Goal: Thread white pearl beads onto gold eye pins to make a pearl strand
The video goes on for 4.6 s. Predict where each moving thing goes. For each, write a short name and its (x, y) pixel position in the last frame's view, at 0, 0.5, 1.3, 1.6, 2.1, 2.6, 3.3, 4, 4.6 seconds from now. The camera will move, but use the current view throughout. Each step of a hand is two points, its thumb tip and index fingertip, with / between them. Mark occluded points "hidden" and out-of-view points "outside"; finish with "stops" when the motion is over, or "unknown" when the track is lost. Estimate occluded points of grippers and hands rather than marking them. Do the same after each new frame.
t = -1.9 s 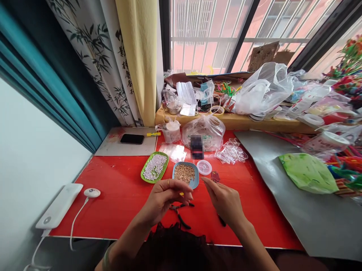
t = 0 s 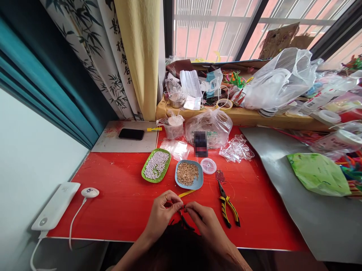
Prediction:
thin clear beading thread: (184, 206) (222, 206) (205, 194) (205, 193) (201, 193) (201, 195) (203, 198) (203, 195) hidden
left hand: (182, 201)/(181, 206) (189, 173)/(189, 170) (184, 170)/(183, 167) (183, 169)/(183, 165) (184, 176)/(184, 172) (184, 172)/(184, 168) (191, 174)/(191, 169) (174, 167)/(174, 164) (174, 177)/(172, 173)
right hand: (188, 207)/(184, 215) (222, 211)/(221, 219) (207, 195)/(204, 200) (207, 195)/(204, 199) (205, 196)/(200, 196) (204, 197)/(200, 200) (205, 199)/(201, 202) (203, 197)/(201, 198) (194, 175)/(195, 173)

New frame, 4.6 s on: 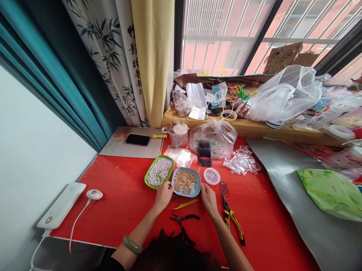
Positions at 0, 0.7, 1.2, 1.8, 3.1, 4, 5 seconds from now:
blue square dish of gold beads: (186, 182) (190, 202) (191, 212) (188, 177) stops
left hand: (176, 185)/(174, 181) (160, 207)/(152, 212) (148, 217)/(141, 230) (173, 176)/(172, 177) (185, 168)/(185, 164) (189, 171)/(189, 167) (195, 174)/(195, 172)
right hand: (197, 185)/(198, 183) (219, 196)/(209, 181) (223, 206)/(209, 187) (196, 179)/(196, 175) (201, 193)/(200, 193) (202, 200)/(200, 202) (206, 198)/(204, 204)

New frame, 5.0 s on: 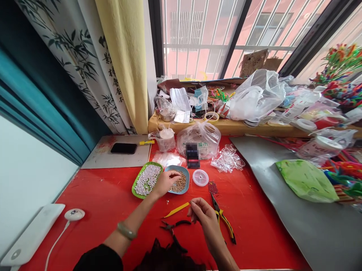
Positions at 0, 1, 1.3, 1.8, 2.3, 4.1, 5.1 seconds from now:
blue square dish of gold beads: (177, 181) (177, 181) (177, 181) (177, 181) (177, 181) (175, 182) (167, 248)
left hand: (181, 177)/(182, 176) (175, 195)/(174, 192) (177, 187)/(177, 182) (178, 177)/(178, 174) (176, 175)/(176, 172) (162, 169)/(163, 167) (137, 267)/(156, 223)
right hand: (191, 201)/(190, 207) (188, 219)/(188, 224) (191, 218)/(190, 225) (190, 214)/(190, 221) (189, 211)/(190, 218) (184, 186)/(185, 183) (166, 268)/outside

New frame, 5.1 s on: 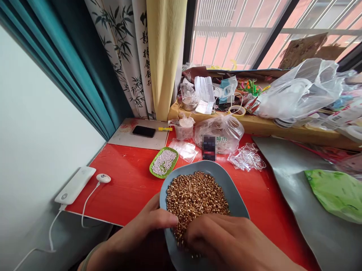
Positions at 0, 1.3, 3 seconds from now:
blue square dish of gold beads: (203, 212) (191, 216) (188, 215)
left hand: (180, 218)/(193, 191) (165, 220)/(190, 192) (165, 221)/(186, 196)
right hand: (196, 229)/(191, 246) (192, 219)/(188, 235) (204, 226)/(197, 240)

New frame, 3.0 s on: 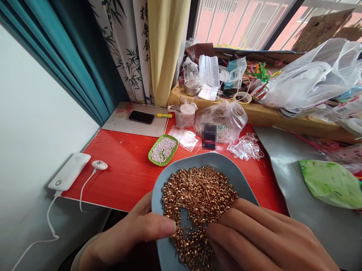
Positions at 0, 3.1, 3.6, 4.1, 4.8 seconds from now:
blue square dish of gold beads: (204, 212) (200, 209) (200, 209) (201, 212) (198, 180)
left hand: (178, 222)/(197, 189) (174, 220)/(194, 188) (173, 224)/(191, 189) (178, 228)/(196, 194) (180, 177)/(186, 167)
right hand: (220, 222)/(209, 234) (224, 227)/(212, 238) (221, 227)/(216, 243) (214, 227)/(206, 238) (233, 189)/(230, 196)

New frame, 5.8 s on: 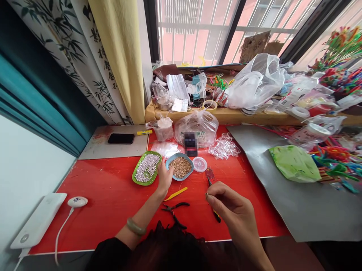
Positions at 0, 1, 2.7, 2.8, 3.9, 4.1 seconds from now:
thin clear beading thread: hidden (191, 205) hidden hidden (209, 183) (207, 182)
small gold bead: (206, 194) (191, 206) hidden hidden hidden hidden
left hand: (173, 160)/(171, 156) (187, 202)/(193, 203) (156, 164)/(156, 162) (157, 164)/(157, 162) (183, 162)/(183, 159) (180, 159)/(180, 157)
right hand: (206, 195)/(208, 203) (187, 206)/(181, 205) unknown

